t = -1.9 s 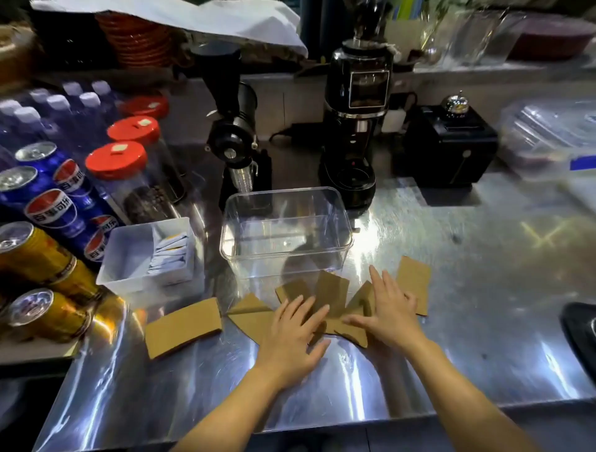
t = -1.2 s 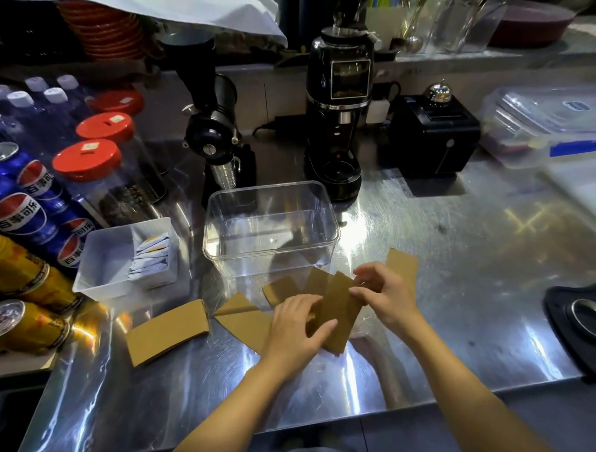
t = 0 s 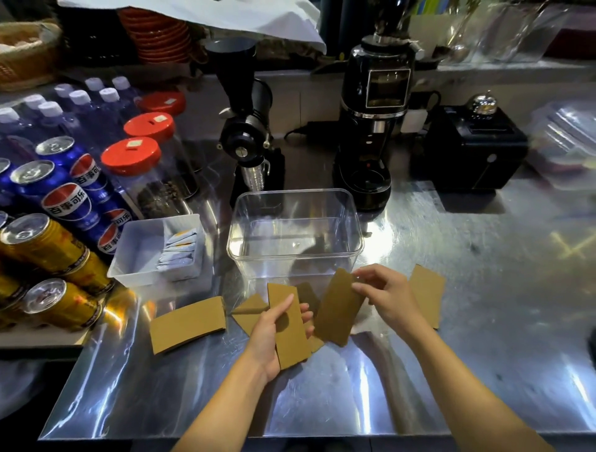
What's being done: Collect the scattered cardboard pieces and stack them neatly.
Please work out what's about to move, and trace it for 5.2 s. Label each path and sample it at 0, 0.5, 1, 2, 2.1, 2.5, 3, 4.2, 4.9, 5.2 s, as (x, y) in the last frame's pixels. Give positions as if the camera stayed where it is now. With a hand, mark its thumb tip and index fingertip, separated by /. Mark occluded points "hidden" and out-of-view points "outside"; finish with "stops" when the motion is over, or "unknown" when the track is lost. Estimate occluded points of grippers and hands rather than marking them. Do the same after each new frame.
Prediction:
brown cardboard sleeve: (289, 325) (326, 306) hidden hidden hidden hidden hidden hidden hidden hidden
brown cardboard sleeve: (338, 308) (342, 333) (338, 338) (352, 369) (342, 373) hidden hidden hidden hidden hidden
brown cardboard sleeve: (426, 294) (426, 294) (421, 295) (372, 329) (360, 332) (294, 332) (256, 333) hidden hidden hidden
brown cardboard sleeve: (308, 306) (308, 306) (308, 306) (308, 306) (308, 306) (308, 306) (295, 316) (181, 347) (230, 328) (252, 300)
brown cardboard sleeve: (252, 317) (252, 317) (252, 317) (252, 317) (252, 317) (252, 317) hidden (257, 324) (306, 311) (292, 322)
left hand: (296, 297)/(311, 309) (354, 317)/(364, 317) (358, 325)/(356, 298) (372, 296)/(386, 310) (372, 316)/(384, 318) (311, 325)/(316, 309) (266, 312)/(260, 289) (213, 321)/(216, 306) (256, 305)/(250, 285) (295, 307)/(304, 299)
right hand: (352, 286)/(350, 277) (353, 296)/(352, 293) (406, 303)/(427, 262) (370, 282)/(380, 281) (356, 284)/(366, 285) (322, 296)/(328, 296) (299, 316)/(317, 297) (243, 342)/(275, 317) (308, 312)/(317, 300) (295, 321)/(302, 308)

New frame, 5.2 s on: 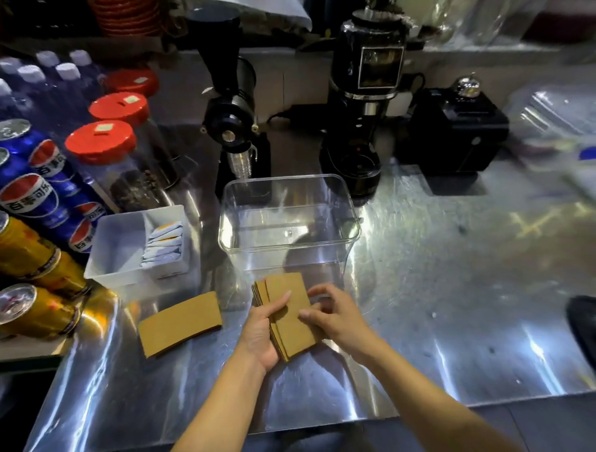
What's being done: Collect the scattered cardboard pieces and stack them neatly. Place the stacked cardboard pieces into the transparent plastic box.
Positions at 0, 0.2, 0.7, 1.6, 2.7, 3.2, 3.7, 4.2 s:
brown cardboard sleeve: (292, 313) (286, 325) (306, 300) (304, 310) (289, 299) (193, 306) (186, 319) (225, 309)
stack of brown cardboard sleeves: (180, 323) (180, 323) (180, 323) (180, 323) (180, 323) (180, 323) (186, 338) (224, 328)
left hand: (298, 298)/(304, 289) (302, 319)/(295, 293) (293, 314)/(289, 305) (288, 292)/(290, 305) (256, 305)/(254, 287) (149, 317)/(137, 301) (155, 320)/(136, 325) (209, 321)/(209, 314)
right hand: (297, 312)/(303, 299) (304, 307)/(305, 298) (321, 301)/(324, 286) (326, 288)/(322, 300) (320, 297)/(315, 284) (220, 291)/(217, 284) (207, 299)/(223, 291) (241, 307)/(256, 306)

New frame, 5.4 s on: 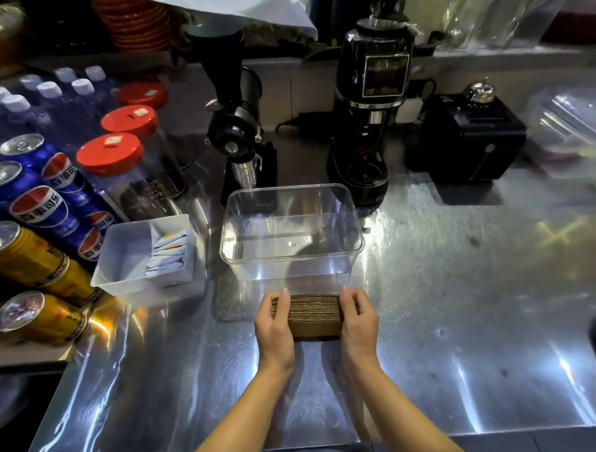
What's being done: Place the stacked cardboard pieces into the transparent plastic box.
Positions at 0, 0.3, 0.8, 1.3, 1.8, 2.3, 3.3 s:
brown cardboard sleeve: (314, 328) (320, 339) (318, 345) (316, 343) (320, 342) (309, 305) (287, 218)
stack of brown cardboard sleeves: (314, 306) (321, 316) (318, 322) (314, 321) (320, 322) (308, 284) (286, 226)
left hand: (286, 289)/(295, 307) (293, 302)/(303, 315) (300, 317)/(301, 314) (293, 349)/(289, 317) (294, 348)/(290, 318) (283, 311)/(277, 282) (267, 218)/(267, 222)
right hand: (342, 286)/(336, 308) (347, 299)/(336, 313) (347, 308)/(336, 320) (338, 311)/(334, 304) (348, 347)/(346, 312) (341, 304)/(342, 279) (306, 217)/(310, 219)

